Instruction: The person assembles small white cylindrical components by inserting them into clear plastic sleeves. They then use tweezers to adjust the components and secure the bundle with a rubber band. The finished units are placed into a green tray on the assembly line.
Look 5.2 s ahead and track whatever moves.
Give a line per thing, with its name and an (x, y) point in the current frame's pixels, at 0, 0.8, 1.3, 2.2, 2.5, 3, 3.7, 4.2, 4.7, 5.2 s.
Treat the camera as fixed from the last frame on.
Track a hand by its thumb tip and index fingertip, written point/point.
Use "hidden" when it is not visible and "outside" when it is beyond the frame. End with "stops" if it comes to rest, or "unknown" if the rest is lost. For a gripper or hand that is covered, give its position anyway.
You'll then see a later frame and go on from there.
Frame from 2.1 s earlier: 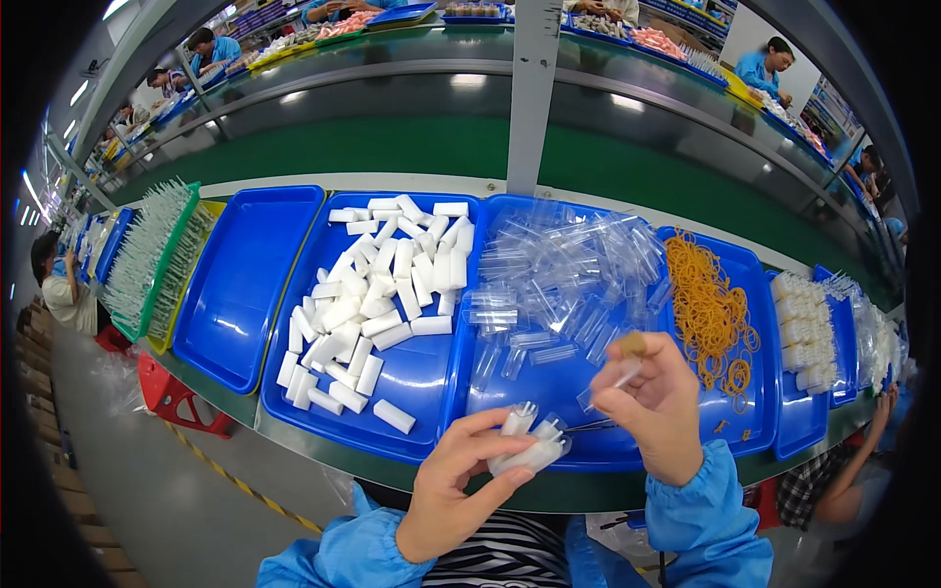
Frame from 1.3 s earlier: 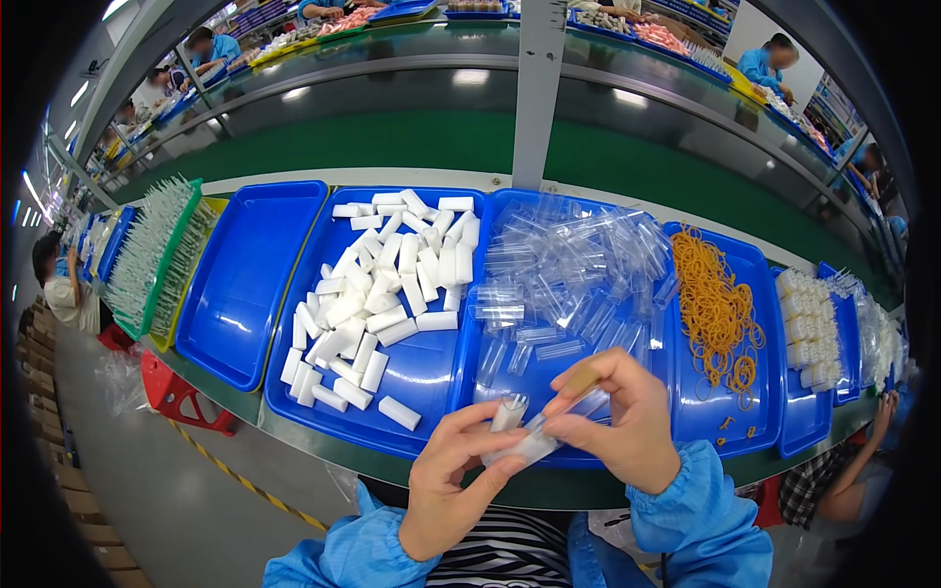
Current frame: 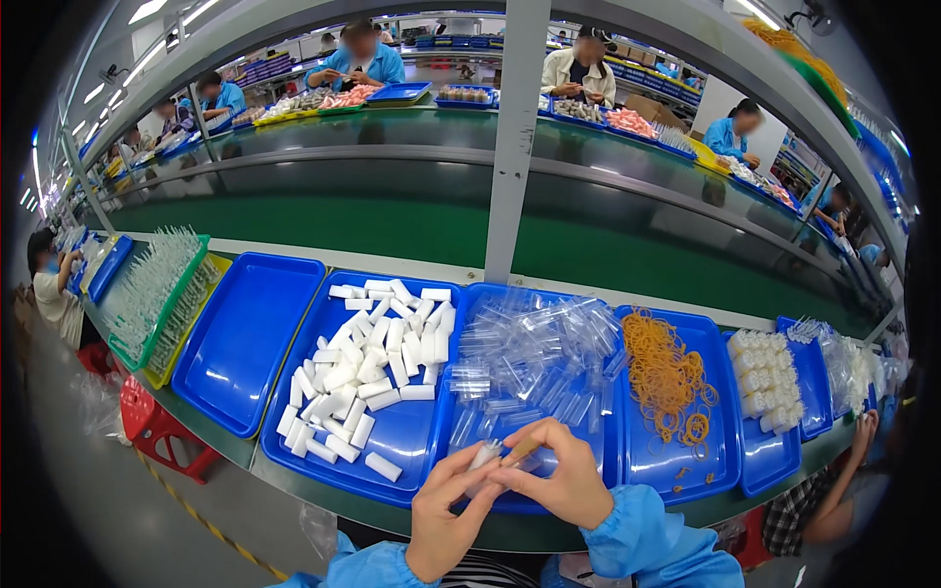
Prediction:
bundle of white pieces on a pronged holder: (487, 463) (499, 463) (512, 480) (511, 509) (513, 506) (513, 483) (496, 492) (535, 547) (543, 516) (536, 511)
orange rubber band: hidden hidden hidden hidden (653, 439) (588, 477) (550, 482) (528, 535) (532, 519) (536, 504)
left hand: (498, 488)/(495, 460) (511, 501)/(487, 442) (485, 484)/(499, 461) (527, 538)/(539, 515) (549, 526)/(536, 496) (554, 493)/(534, 477) (527, 510)/(514, 504) (567, 532)/(563, 508) (551, 517)/(531, 434) (524, 546)/(526, 470)
right hand: (496, 477)/(515, 454) (501, 491)/(505, 420) (510, 509)/(517, 443) (538, 546)/(533, 481) (648, 438)/(656, 426) (613, 482)/(613, 475) (563, 540)/(563, 495) (558, 487)/(571, 413) (515, 534)/(520, 491) (541, 541)/(541, 468)

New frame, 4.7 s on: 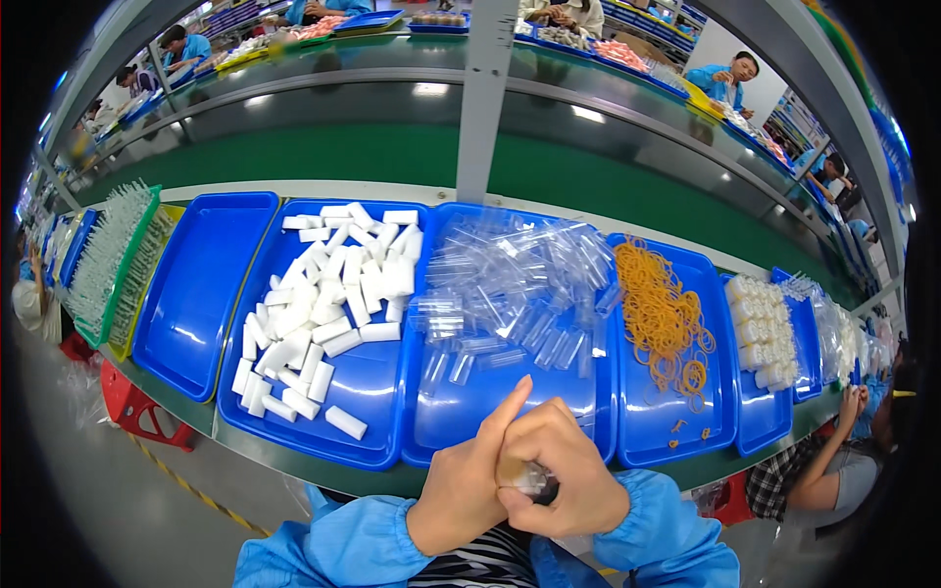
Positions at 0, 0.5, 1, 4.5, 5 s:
bundle of white pieces on a pronged holder: (532, 479) (524, 473) (529, 456) hidden hidden
green tray of pronged holders: (113, 262) (113, 262) (113, 262) (196, 282) (198, 281)
orange rubber band: (520, 484) (524, 465) (530, 450) hidden hidden
left hand: (540, 477)/(516, 380) (512, 514)/(511, 425) (518, 494)/(507, 413) (194, 390)/(199, 396) (206, 394)/(197, 385)
right hand: (502, 500)/(506, 452) (531, 508)/(530, 423) (535, 493)/(534, 417) (699, 362)/(705, 344) (598, 413)/(583, 385)

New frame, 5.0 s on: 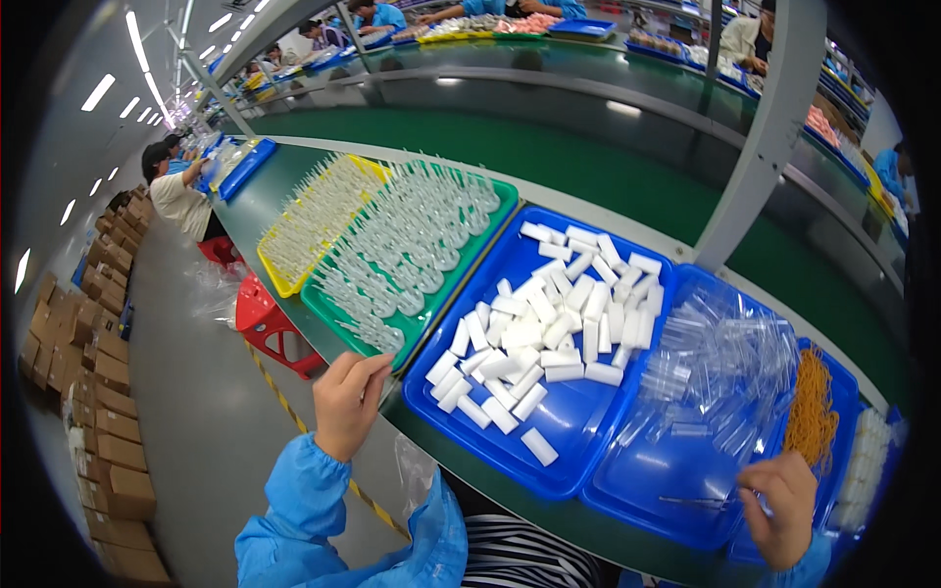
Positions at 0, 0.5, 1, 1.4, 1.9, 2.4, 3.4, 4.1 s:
clear pronged holder for white pieces: (382, 338) (375, 321) (563, 467) (585, 476) (533, 452) (552, 472) (558, 475) (489, 440)
white cylindrical piece: (540, 447) (578, 430) (620, 409) (616, 469) (548, 448) (564, 473) hidden hidden
white cylindrical piece: (603, 373) (603, 373) (603, 373) (603, 373) (595, 389) (586, 405) (565, 475) hidden
left hand: (384, 366)/(378, 356) (379, 346)/(383, 328) (543, 502)/(548, 481) (564, 502)/(572, 485) (527, 481)/(524, 465) (526, 498)/(543, 496) (543, 494)/(541, 485) (487, 469)/(476, 455)
right hand: (738, 503)/(743, 477) (537, 455)/(533, 433) (626, 409)/(625, 386) (631, 472)/(630, 438) (603, 394)/(604, 366) (591, 412)/(591, 391) (577, 479)/(579, 450) (547, 432)/(525, 406)

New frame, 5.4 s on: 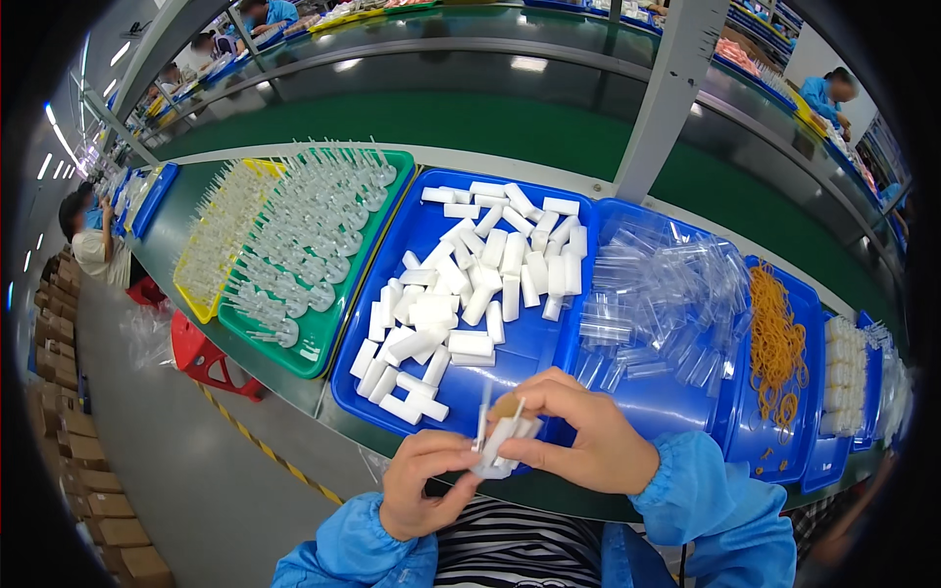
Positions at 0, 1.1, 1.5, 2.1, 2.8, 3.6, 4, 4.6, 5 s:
clear pronged holder for white pieces: (500, 444) (509, 433) (513, 433) (511, 438) (498, 433) (488, 441) (512, 444) (525, 442) (535, 448)
white cylindrical piece: hidden (530, 394) (529, 412) (526, 430) hidden hidden hidden hidden hidden
white cylindrical piece: hidden (483, 355) (483, 355) (483, 355) (483, 355) (531, 373) (549, 401) (544, 431) hidden
left hand: (484, 472)/(473, 455) (482, 478)/(518, 466) (486, 475)/(524, 468) (494, 471)/(498, 467) (477, 464)/(476, 451) (467, 485)/(493, 470) (489, 490)/(519, 476) (497, 485)/(530, 479) (499, 464)/(501, 439)
right hand: (510, 445)/(502, 407) (542, 391)/(544, 360) (542, 397)/(544, 383) (543, 429)/(530, 408) (528, 409)/(511, 381) (527, 394)/(527, 350) (557, 399)/(560, 365) (564, 427)/(563, 401) (555, 473)/(561, 446)

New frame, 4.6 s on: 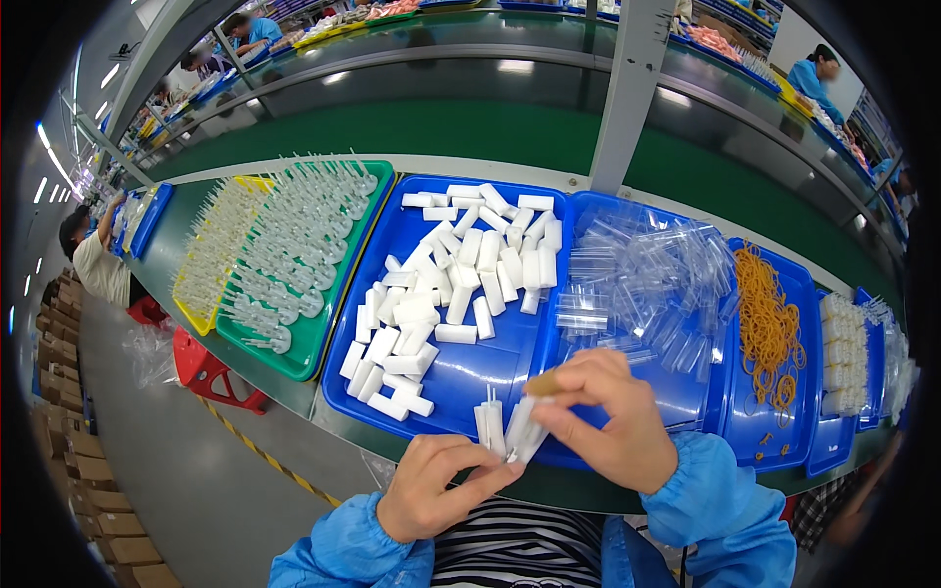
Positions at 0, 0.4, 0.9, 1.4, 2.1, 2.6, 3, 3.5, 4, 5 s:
clear pronged holder for white pieces: (507, 434) (517, 439) (549, 445) (562, 437) (565, 431) (569, 438) (568, 431) (590, 439) (583, 449) (575, 432)
clear plastic sleeve: hidden hidden hidden hidden (629, 418) (619, 421) (611, 421) (600, 449) hidden hidden
left hand: (485, 479)/(516, 471) (485, 456)/(482, 430) (534, 472)/(543, 429) (549, 456)/(557, 426) (559, 454)/(562, 418) (573, 451)/(576, 423) (565, 447)/(572, 415) (562, 474)/(551, 446) (566, 477)/(571, 437) (569, 461)/(573, 429)
right hand: (542, 416)/(540, 391) (537, 463)/(541, 436) (565, 486)/(568, 464) (648, 384)/(642, 363) (601, 429)/(631, 397) (594, 436)/(620, 407) (606, 429)/(627, 397) (604, 452)/(622, 417) (604, 468)/(608, 434) (609, 440)/(628, 420)

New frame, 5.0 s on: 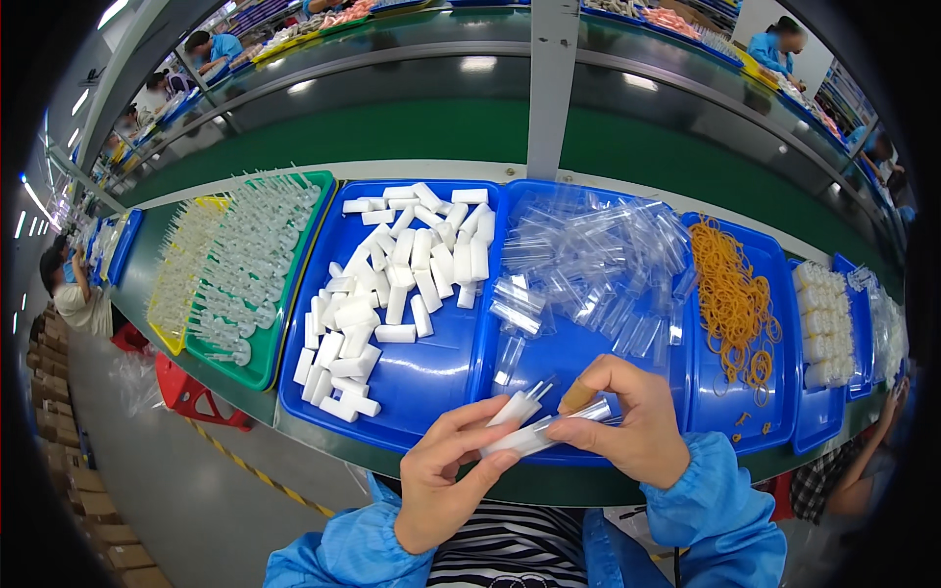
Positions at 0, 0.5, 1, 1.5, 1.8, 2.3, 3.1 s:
clear pronged holder for white pieces: (516, 426) (515, 429) (532, 427) (540, 434) (539, 447) (540, 449) (531, 432)
clear plastic sleeve: (576, 417) (567, 422) (542, 440) hidden hidden hidden hidden
left hand: (513, 456)/(513, 423) (522, 447)/(518, 420) (509, 461)/(505, 435) (514, 475)/(496, 439) (520, 479)/(517, 430) (520, 474)/(531, 435) (528, 459)/(531, 427)
right hand: (548, 434)/(569, 412) (545, 438)/(564, 416) (561, 427)/(583, 393) (531, 470)/(559, 425) (539, 487)/(561, 446) (652, 361)/(639, 333) (561, 426)/(588, 368)

